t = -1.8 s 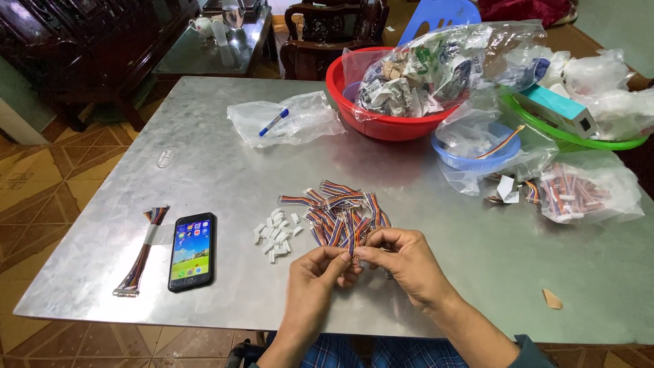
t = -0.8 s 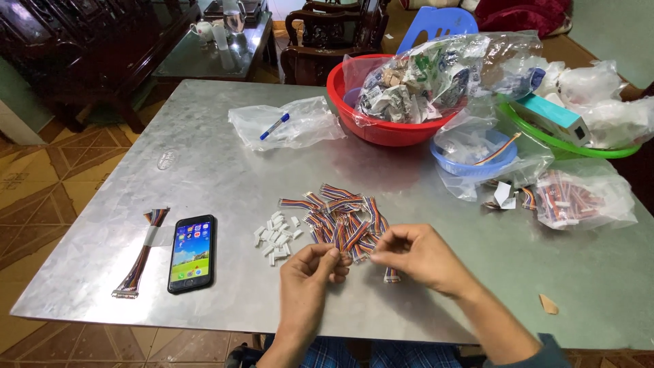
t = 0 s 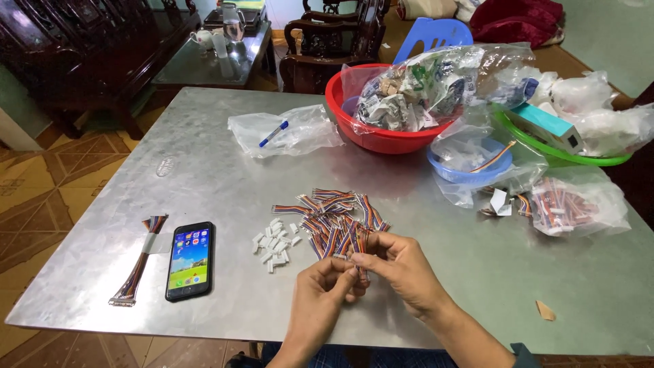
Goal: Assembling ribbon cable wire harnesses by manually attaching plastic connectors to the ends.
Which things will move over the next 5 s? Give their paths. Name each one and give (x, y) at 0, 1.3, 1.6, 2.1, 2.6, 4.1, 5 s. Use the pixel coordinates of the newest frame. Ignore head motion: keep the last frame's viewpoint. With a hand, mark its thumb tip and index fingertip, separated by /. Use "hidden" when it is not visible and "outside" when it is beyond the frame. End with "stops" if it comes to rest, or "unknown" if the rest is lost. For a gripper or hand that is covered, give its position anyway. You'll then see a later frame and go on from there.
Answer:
multicolored ribbon cable: (361, 260) (357, 260) (389, 231) (396, 229) (388, 236) (402, 221) (379, 247)
small white plastic connector: hidden hidden hidden hidden (338, 241) hidden (349, 250)
left hand: (357, 270)/(359, 275) (345, 259)/(344, 265) (279, 246)/(286, 231) (301, 232)/(298, 229) (344, 245)/(343, 233) (368, 271)/(374, 262) (353, 251)/(354, 246)
right hand: (353, 257)/(355, 254) (348, 268)/(354, 270) (377, 242)/(381, 244) (382, 241)/(387, 246) (374, 246)/(377, 251) (389, 229)/(390, 230) (363, 254)/(368, 258)

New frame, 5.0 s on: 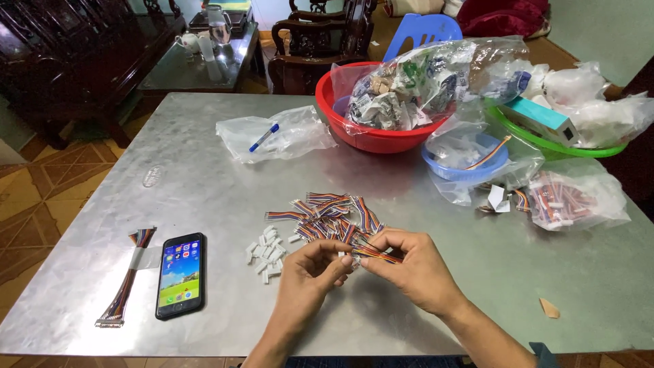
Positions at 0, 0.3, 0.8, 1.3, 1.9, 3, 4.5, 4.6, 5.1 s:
small white plastic connector: (345, 257) (348, 260) (350, 243) (353, 246) (353, 246) (348, 250) (356, 252) stops
left hand: (350, 258)/(350, 252) (351, 258)/(352, 262) (350, 247)/(352, 233) (353, 254)/(355, 234) (352, 253)/(355, 235) (354, 255)/(353, 245) (355, 251)/(356, 253) (356, 252)/(357, 253) (359, 261)/(359, 242)

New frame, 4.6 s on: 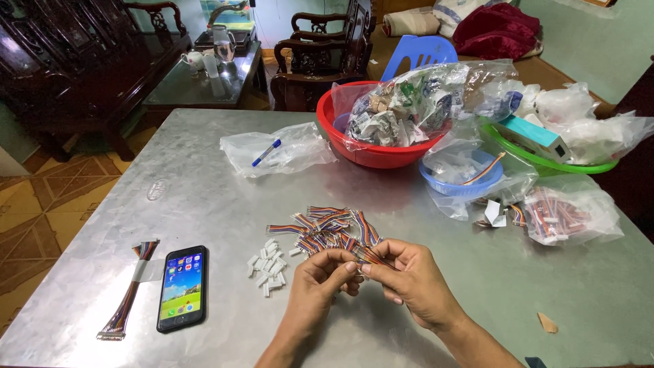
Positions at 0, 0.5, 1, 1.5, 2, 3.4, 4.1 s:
left hand: (355, 264)/(357, 266) (359, 273)/(359, 255) (359, 272)/(360, 254) (355, 269)/(357, 251) (354, 269)/(356, 250) (352, 263)/(354, 261) (355, 268)/(356, 263)

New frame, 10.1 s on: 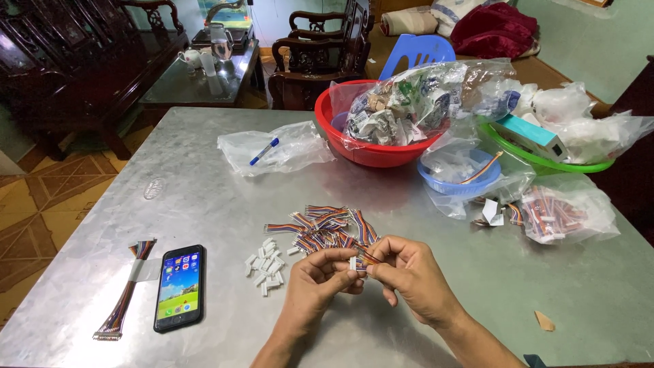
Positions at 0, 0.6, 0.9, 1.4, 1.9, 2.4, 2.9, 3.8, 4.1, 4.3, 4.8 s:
right hand: (366, 268)/(375, 273) (365, 266)/(370, 272) (363, 264)/(369, 271) (363, 266)/(367, 270) (363, 270)/(375, 276) (360, 265)/(367, 272) (360, 266)/(369, 274) (358, 267)/(359, 272) (359, 268)/(363, 269) (363, 265)/(367, 269) (369, 266)/(372, 270)

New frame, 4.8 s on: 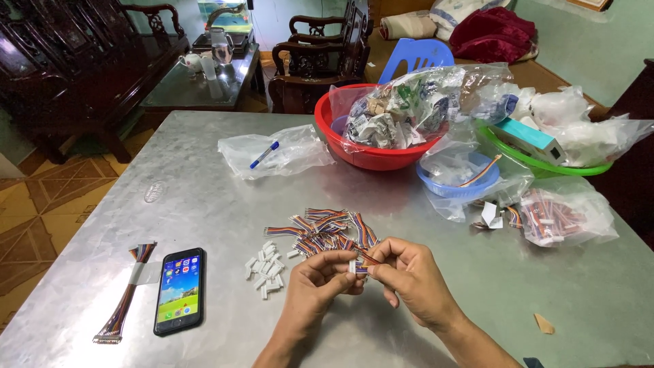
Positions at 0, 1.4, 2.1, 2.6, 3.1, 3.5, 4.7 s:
right hand: (368, 269)/(371, 273) (362, 265)/(365, 273) (361, 268)/(368, 275) (364, 255)/(364, 273) (357, 269)/(359, 276) (359, 271)/(362, 274) (368, 271)/(376, 276)

